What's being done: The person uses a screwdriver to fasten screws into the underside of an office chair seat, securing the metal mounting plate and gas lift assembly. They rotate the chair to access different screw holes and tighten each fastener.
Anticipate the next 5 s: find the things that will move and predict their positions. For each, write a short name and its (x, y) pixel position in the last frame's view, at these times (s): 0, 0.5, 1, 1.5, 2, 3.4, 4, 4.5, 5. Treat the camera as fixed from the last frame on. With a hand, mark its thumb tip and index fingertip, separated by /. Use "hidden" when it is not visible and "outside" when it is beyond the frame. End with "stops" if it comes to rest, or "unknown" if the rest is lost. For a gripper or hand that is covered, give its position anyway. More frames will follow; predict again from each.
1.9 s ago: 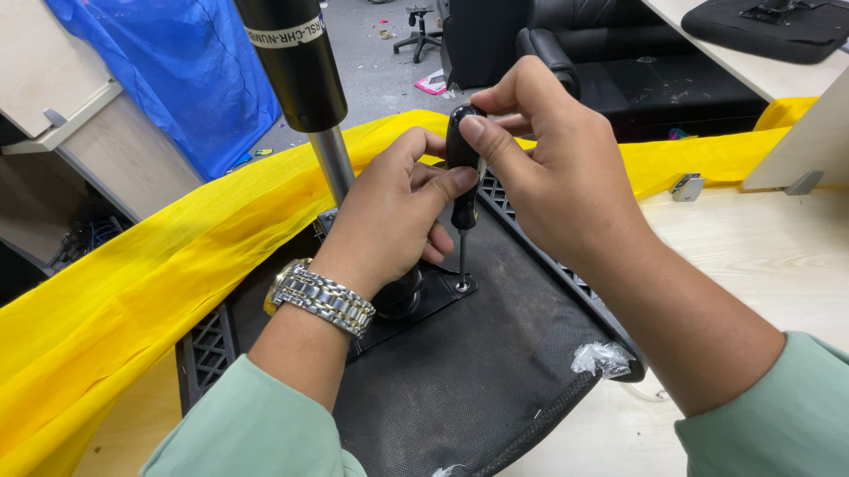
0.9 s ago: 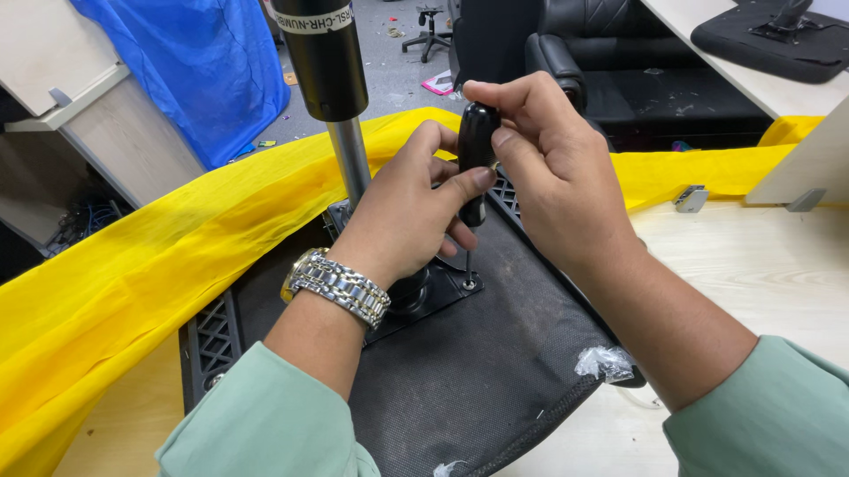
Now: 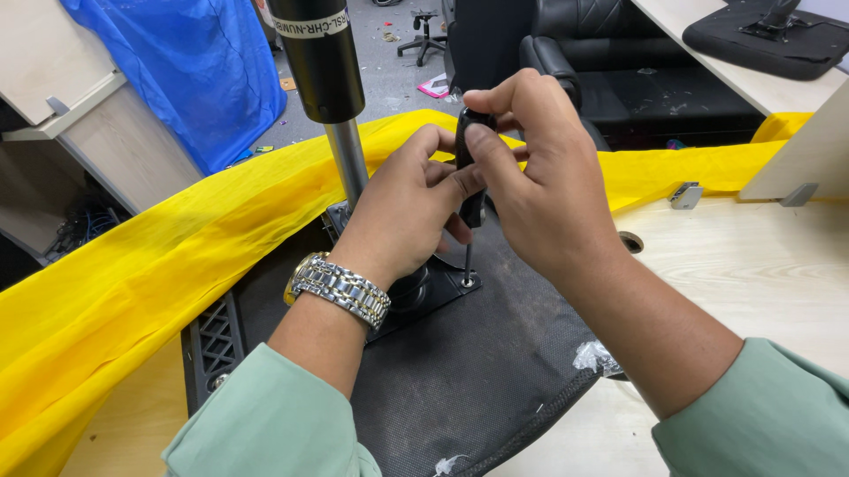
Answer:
left hand: (487, 169)/(468, 156) (467, 146)/(470, 150) (491, 174)/(467, 158) (485, 164)/(466, 158) (505, 186)/(463, 147) (494, 170)/(469, 143) (501, 172)/(474, 149) (489, 170)/(470, 151) (490, 191)/(460, 125)
right hand: (476, 128)/(477, 112) (493, 139)/(481, 97) (488, 117)/(474, 104) (494, 134)/(482, 103) (492, 123)/(472, 104) (481, 122)/(489, 109) (479, 127)/(481, 108) (470, 142)/(462, 104) (460, 160)/(463, 103)

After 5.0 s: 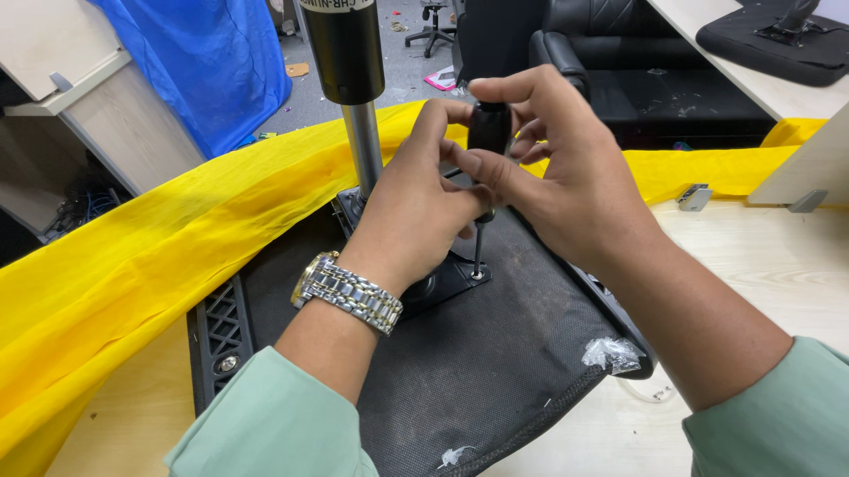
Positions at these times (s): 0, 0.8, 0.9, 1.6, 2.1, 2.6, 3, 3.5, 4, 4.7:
black-handled screwdriver: (486, 183) (490, 175) (494, 178) (487, 179) (479, 180) (479, 177) (485, 165) (510, 152) (548, 234) (516, 228)
black office chair seat with gas lift: (427, 315) (427, 315) (427, 315) (427, 315) (427, 315) (427, 315) (427, 315) (427, 315) (427, 315) (411, 306)
left hand: (500, 187)/(471, 119) (505, 169)/(476, 137) (514, 174)/(481, 137) (509, 168)/(487, 136) (507, 165)/(469, 97) (500, 168)/(469, 120) (458, 148)/(474, 117) (468, 145)/(482, 107) (458, 240)/(473, 235) (430, 233)/(425, 231)
right hand: (471, 154)/(477, 96) (491, 127)/(490, 84) (484, 136)/(505, 95) (499, 135)/(511, 104) (486, 132)/(493, 108) (503, 104)/(516, 96) (481, 192)/(519, 74) (500, 150)/(538, 37) (538, 243)/(530, 200) (502, 245)/(505, 188)

